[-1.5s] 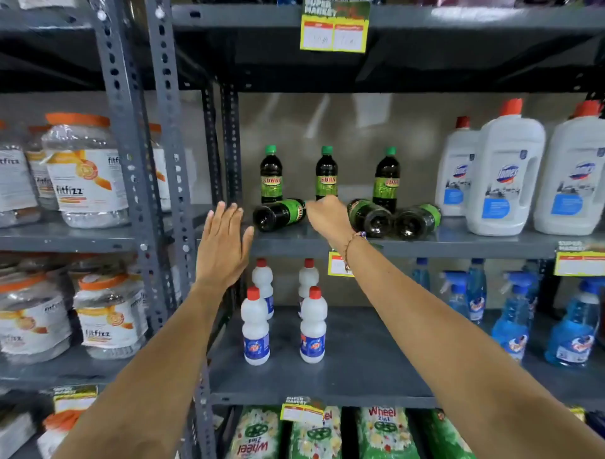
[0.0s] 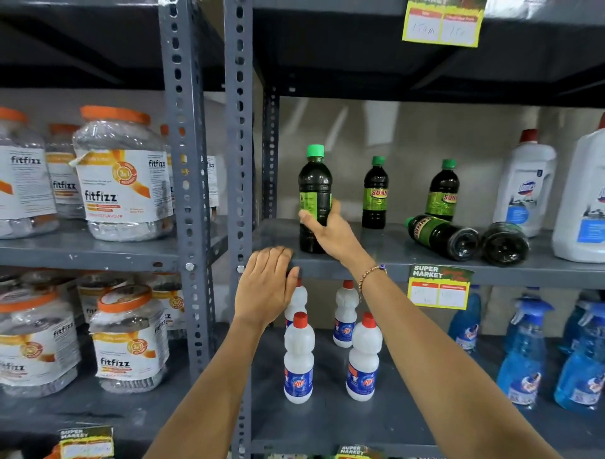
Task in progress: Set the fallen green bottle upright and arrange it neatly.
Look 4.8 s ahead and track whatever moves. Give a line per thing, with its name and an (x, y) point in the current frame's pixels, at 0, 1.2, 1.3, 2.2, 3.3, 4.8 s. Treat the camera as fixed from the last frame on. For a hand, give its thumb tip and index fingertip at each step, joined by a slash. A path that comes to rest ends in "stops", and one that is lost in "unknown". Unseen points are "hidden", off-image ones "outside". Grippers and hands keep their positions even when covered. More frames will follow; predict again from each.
left hand: (293, 261)/(282, 253) (293, 262)/(283, 253) (293, 261)/(283, 253) (293, 263)/(283, 252) (294, 263)/(285, 253) (321, 238)/(305, 221)
right hand: (298, 210)/(316, 207) (301, 235)/(329, 212) (301, 233)/(330, 211) (304, 238)/(328, 216) (302, 246)/(310, 226) (323, 240)/(324, 225)

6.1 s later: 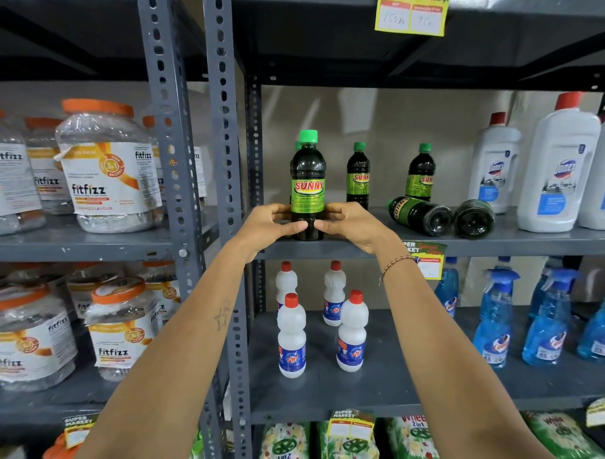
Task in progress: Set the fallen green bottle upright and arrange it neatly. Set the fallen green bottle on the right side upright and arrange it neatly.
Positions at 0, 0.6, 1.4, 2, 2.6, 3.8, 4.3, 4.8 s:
dark Sunny bottle with green cap: (420, 215) (420, 215) (414, 212) (403, 183) (403, 183) (396, 185) stops
left hand: (307, 225)/(298, 209) (359, 228)/(356, 232) (373, 235)/(359, 240) (365, 242)/(353, 240) stops
right hand: (314, 226)/(312, 212) (390, 179)/(386, 180) (388, 209)/(403, 206) (371, 207)/(399, 196) (379, 212)/(397, 195) (380, 223)/(398, 198) (375, 225)/(394, 202) (374, 226)/(389, 206)

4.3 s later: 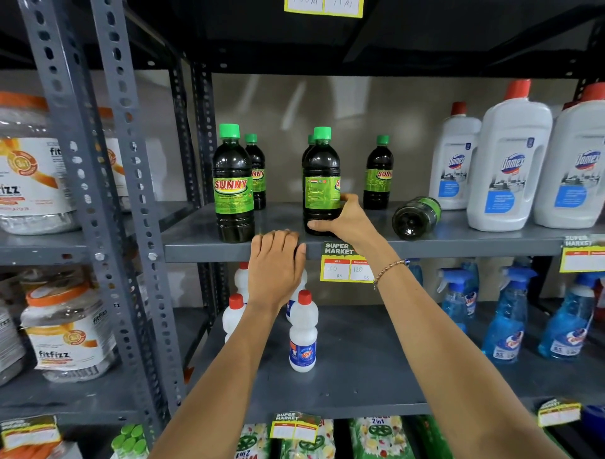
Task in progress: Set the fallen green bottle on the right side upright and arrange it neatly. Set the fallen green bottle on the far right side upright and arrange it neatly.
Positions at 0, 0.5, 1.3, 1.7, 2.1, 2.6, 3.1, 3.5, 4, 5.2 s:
dark Sunny bottle with green cap: (416, 217) (416, 217) (416, 217) (416, 217) (416, 217) (416, 217) (416, 217) (416, 217) (416, 217) (432, 184)
left hand: (298, 244)/(291, 240) (298, 244)/(291, 239) (298, 244)/(291, 239) (300, 245)/(292, 240) (304, 225)/(294, 216) (315, 219)/(314, 209) (321, 222)/(317, 205) (321, 222)/(316, 205) (327, 204)/(321, 200) (391, 239)/(379, 241)
right hand: (309, 225)/(335, 200) (309, 226)/(331, 204) (306, 226)/(328, 204) (310, 228)/(316, 210) (310, 228)/(314, 212) (327, 228)/(322, 211) (334, 231)/(327, 213) (334, 231)/(327, 213) (372, 190)/(366, 185) (428, 191)/(433, 195)

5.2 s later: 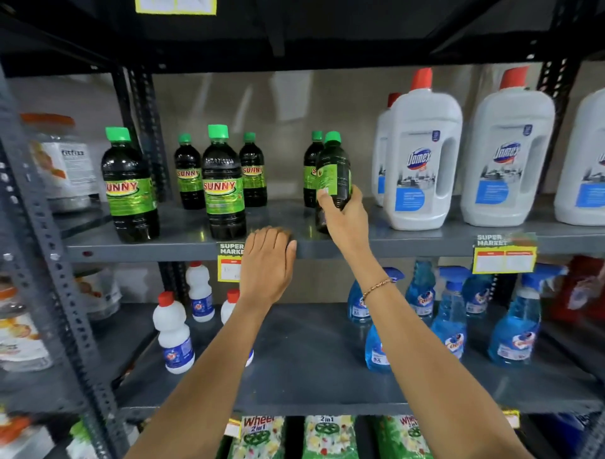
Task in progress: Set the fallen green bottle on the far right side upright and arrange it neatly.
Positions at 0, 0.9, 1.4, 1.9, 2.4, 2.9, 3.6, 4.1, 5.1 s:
dark Sunny bottle with green cap: (333, 183) (322, 180) (321, 180) stops
left hand: (289, 240)/(284, 241) (289, 240)/(284, 236) (289, 241)/(283, 237) (289, 241)/(283, 237) (289, 242)/(283, 237) (289, 242)/(283, 238) (289, 242)/(283, 239) (288, 238)/(284, 240) (313, 225)/(301, 208)
right hand: (318, 190)/(335, 194) (312, 212)/(355, 187) (308, 215)/(346, 188) (298, 222)/(320, 202) (308, 225)/(315, 210) (300, 221)/(332, 201) (302, 229)/(329, 204) (293, 230)/(321, 209) (316, 225)/(320, 208)

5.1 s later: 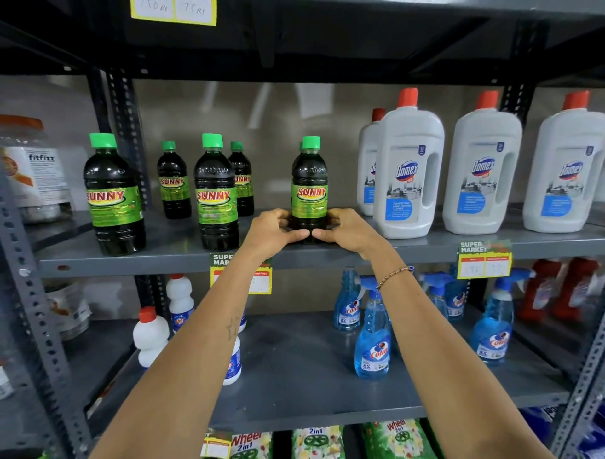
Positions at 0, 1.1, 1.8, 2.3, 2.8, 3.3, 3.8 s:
left hand: (308, 235)/(293, 218) (309, 240)/(293, 222) (308, 239)/(293, 221) (216, 216)/(209, 215) (215, 250)/(205, 229) (219, 240)/(223, 229) (303, 236)/(291, 223)
right hand: (310, 234)/(313, 218) (313, 236)/(312, 218) (314, 237)/(313, 220) (266, 210)/(269, 211) (218, 242)/(241, 225) (306, 194)/(305, 189) (311, 242)/(324, 220)

